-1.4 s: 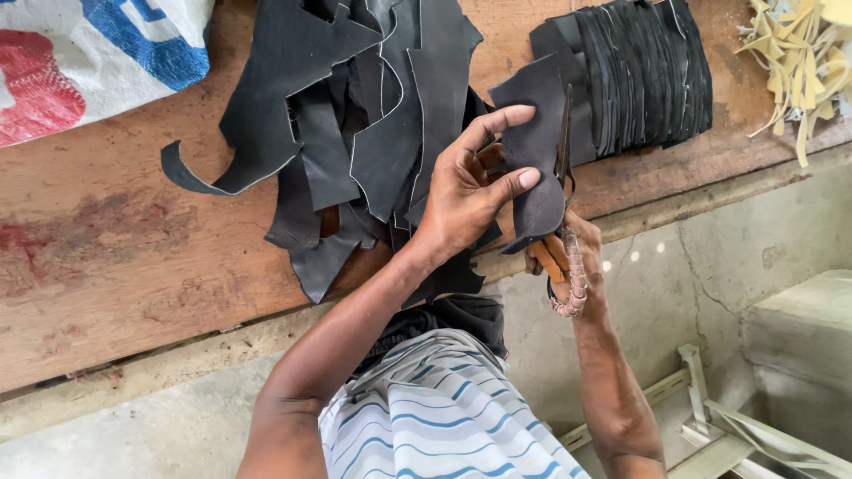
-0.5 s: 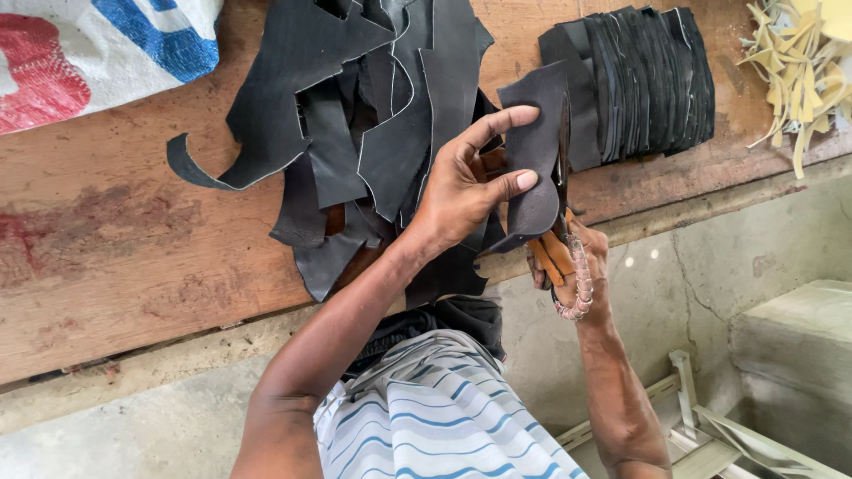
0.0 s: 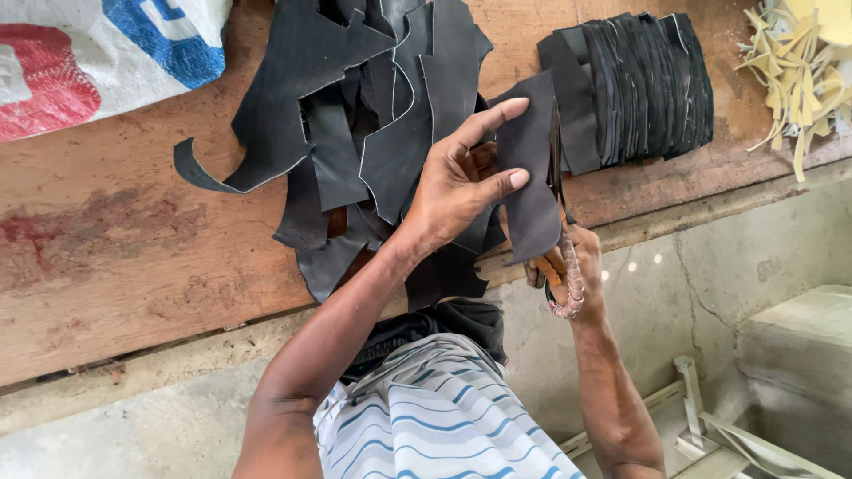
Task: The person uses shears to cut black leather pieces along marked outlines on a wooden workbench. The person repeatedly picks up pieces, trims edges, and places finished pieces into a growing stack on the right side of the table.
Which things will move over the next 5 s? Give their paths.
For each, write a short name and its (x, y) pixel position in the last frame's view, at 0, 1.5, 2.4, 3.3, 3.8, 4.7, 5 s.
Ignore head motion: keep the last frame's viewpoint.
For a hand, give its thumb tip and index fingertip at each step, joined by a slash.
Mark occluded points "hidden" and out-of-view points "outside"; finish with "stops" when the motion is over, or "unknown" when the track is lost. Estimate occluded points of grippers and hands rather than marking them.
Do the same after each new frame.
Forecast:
large shears with orange wrapped handles: (559, 221) (610, 209) (566, 256) (580, 229) (596, 241) (566, 282) (585, 255)
small scalloped black leather piece: (530, 165) (639, 148) (575, 273) (581, 232) (593, 96) (590, 127) (611, 110)
stack of cut black leather pieces: (631, 89) (631, 89) (631, 89) (631, 89) (631, 89) (654, 155) (690, 136)
thin black leather offcut strip: hidden hidden (642, 242) (579, 230) (622, 214) (634, 234) (634, 234)
left hand: (529, 180)/(525, 102) (586, 177)/(589, 97) (552, 265)/(552, 196) (502, 226)/(503, 155) (572, 139)/(599, 161) (545, 227)/(556, 136) (579, 184)/(598, 113)
right hand: (534, 238)/(524, 219) (591, 220)/(582, 229) (546, 270)/(546, 267) (589, 243)/(540, 230) (610, 279)/(555, 250) (556, 301)/(528, 294) (580, 269)/(545, 260)

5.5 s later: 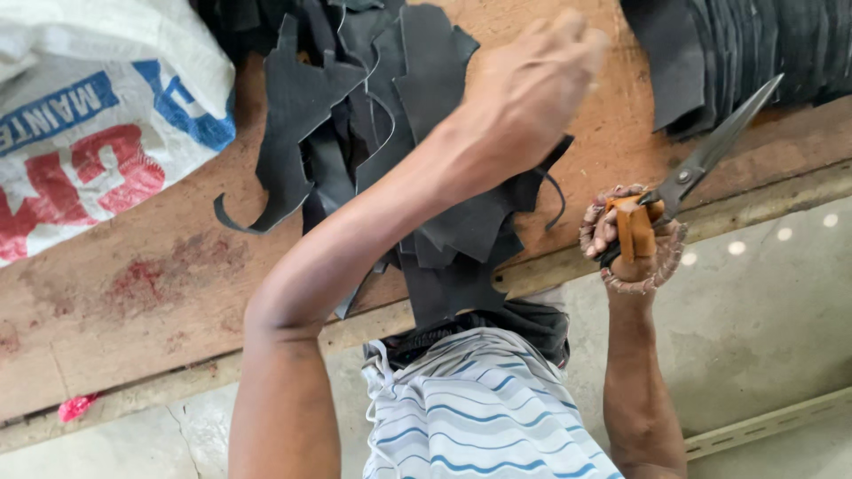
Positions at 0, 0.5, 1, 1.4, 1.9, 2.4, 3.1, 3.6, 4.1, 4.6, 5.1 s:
large shears with orange wrapped handles: (672, 190) (627, 153) (641, 114) (650, 177) (593, 225) (674, 197) (622, 217) (588, 213) stops
long angular black leather piece: (513, 193) (511, 173) (462, 154) (508, 135) (528, 84) (633, 42) (489, 41) (488, 47) (497, 58) (504, 64) (503, 62)
thin black leather offcut strip: (556, 194) (516, 142) (458, 74) (481, 61) hidden hidden hidden hidden hidden hidden hidden
left hand: (560, 76)/(578, 58) (491, 195)/(476, 179) (438, 153)/(429, 174) (475, 159)/(490, 133) (534, 128)/(534, 133) (454, 128)/(466, 90) (520, 127)/(520, 104) (530, 121)/(526, 95) (534, 120)/(538, 108) (548, 136)/(542, 105) (550, 138)/(543, 105)
right hand: (694, 220)/(628, 194) (625, 155)/(599, 142) (646, 121)/(603, 119) (654, 193)/(615, 177) (566, 256)/(570, 236) (637, 222)/(640, 202) (589, 234)/(588, 216) (568, 250)/(563, 228) (569, 254)/(563, 241) (563, 258)/(565, 247) (564, 247)/(569, 241)

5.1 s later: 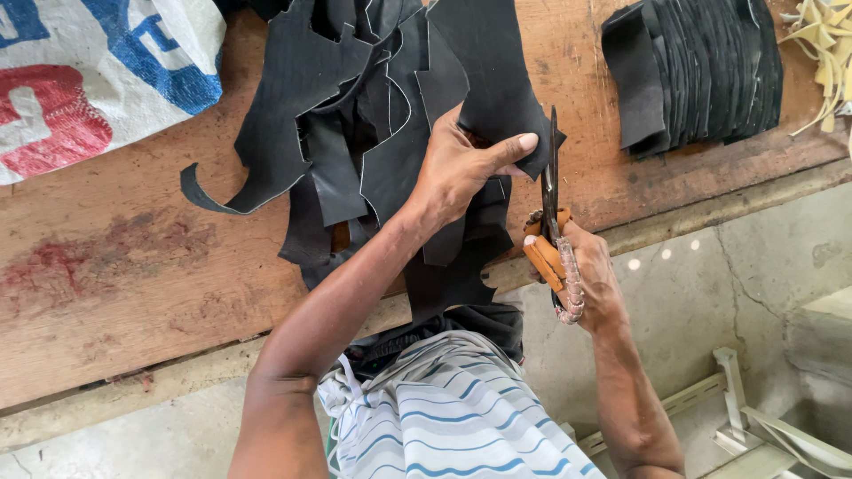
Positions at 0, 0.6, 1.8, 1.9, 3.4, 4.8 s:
large shears with orange wrapped handles: (550, 210) (551, 203) (555, 186) (556, 185) (558, 178) (562, 194)
long angular black leather piece: (490, 69) (493, 64) (502, 56) (502, 56) (513, 61) (514, 73)
left hand: (530, 139)/(522, 112) (527, 125)/(525, 106) (530, 116)/(530, 98) (530, 114)/(530, 100) (533, 119)/(534, 102) (515, 95)/(523, 83)
right hand: (531, 241)/(532, 238) (530, 232)/(531, 230) (539, 209)/(533, 206) (540, 210)/(534, 207) (545, 201)/(535, 200) (547, 225)/(542, 225)

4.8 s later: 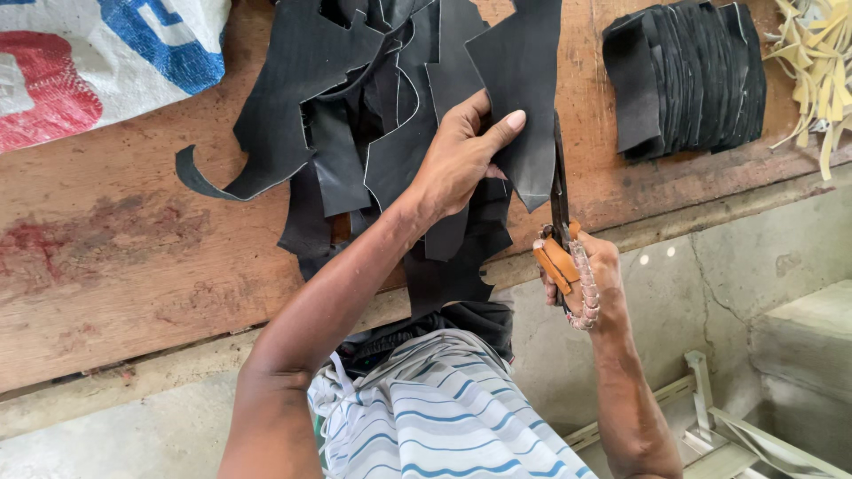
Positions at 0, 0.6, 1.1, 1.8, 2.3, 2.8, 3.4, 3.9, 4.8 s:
large shears with orange wrapped handles: (560, 216) (565, 201) (569, 205) (565, 206) (569, 206) (568, 206) (573, 207) (574, 210) (577, 204)
long angular black leather piece: (520, 90) (532, 92) (535, 91) (534, 95) (539, 96) (538, 97) (537, 96) (539, 97) (549, 104)
left hand: (521, 113)/(528, 101) (526, 122)/(536, 109) (529, 125)/(540, 111) (536, 127)/(538, 99) (538, 129)/(539, 100) (537, 128)/(527, 123) (539, 126)/(543, 96) (538, 128)/(546, 109) (542, 144)/(540, 152)
right hand: (544, 246)/(539, 245) (547, 223)/(540, 225) (560, 226)/(547, 227) (551, 235)/(546, 239) (557, 231)/(546, 233) (550, 235)/(545, 236) (551, 234)/(551, 230) (558, 238)/(554, 234) (565, 224)/(555, 225)

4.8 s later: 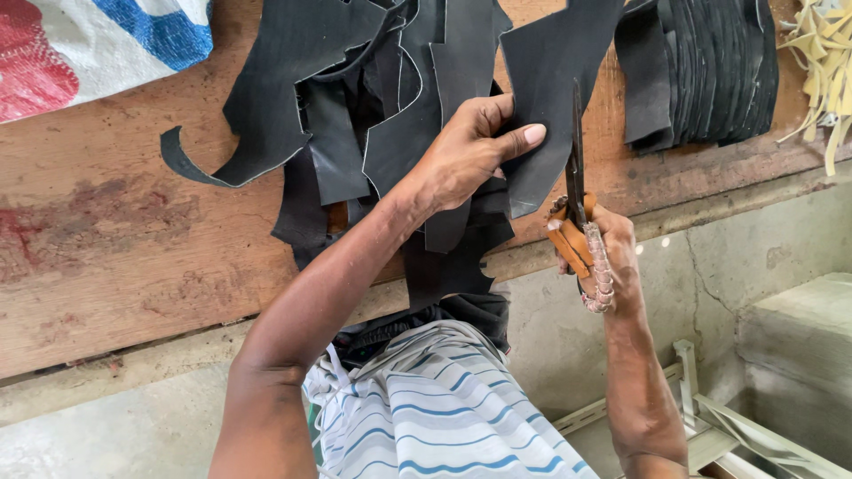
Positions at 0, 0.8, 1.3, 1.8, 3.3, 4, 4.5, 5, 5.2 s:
long angular black leather piece: (552, 87) (555, 94) (554, 95) (547, 102) (538, 103) (536, 103) (535, 131) (528, 123) (527, 125)
left hand: (544, 130)/(540, 138) (546, 141)/(542, 151) (549, 144)/(541, 154) (538, 126)/(549, 116) (536, 134)/(542, 145) (534, 135)/(542, 142) (542, 117)/(548, 115) (536, 117)/(537, 126) (536, 118)/(535, 130)
right hand: (563, 215)/(552, 216) (555, 206)/(549, 206) (559, 205)/(549, 212) (560, 201)/(541, 212) (555, 209)/(539, 214) (563, 213)/(549, 221) (545, 212)/(535, 210) (548, 201)/(539, 210) (554, 205)/(543, 216)

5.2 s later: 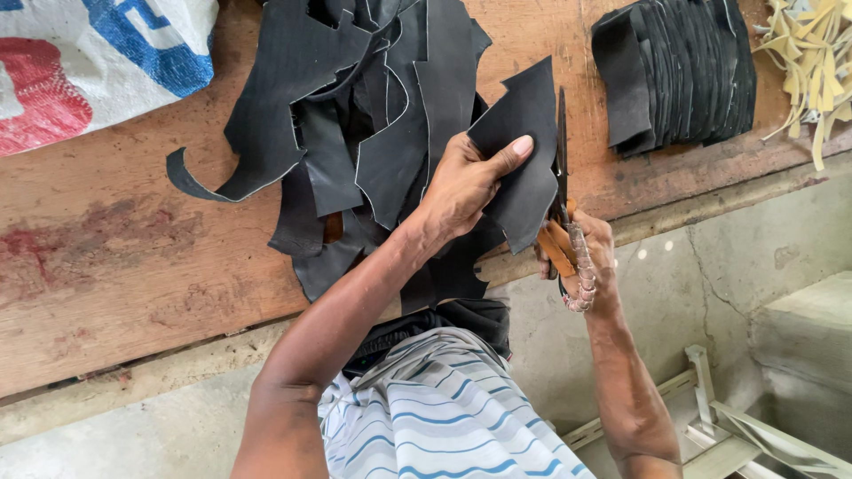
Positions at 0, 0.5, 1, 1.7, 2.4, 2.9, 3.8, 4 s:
long angular black leather piece: (522, 150) (518, 152) (517, 151) (520, 159) (521, 174) (522, 174) (516, 164) (515, 167)
left hand: (529, 143)/(530, 154) (528, 148)/(527, 161) (530, 148)/(516, 170) (530, 153)/(528, 162) (528, 149)/(530, 144) (531, 150)/(535, 150) (524, 154)/(524, 162) (525, 156)/(526, 161)

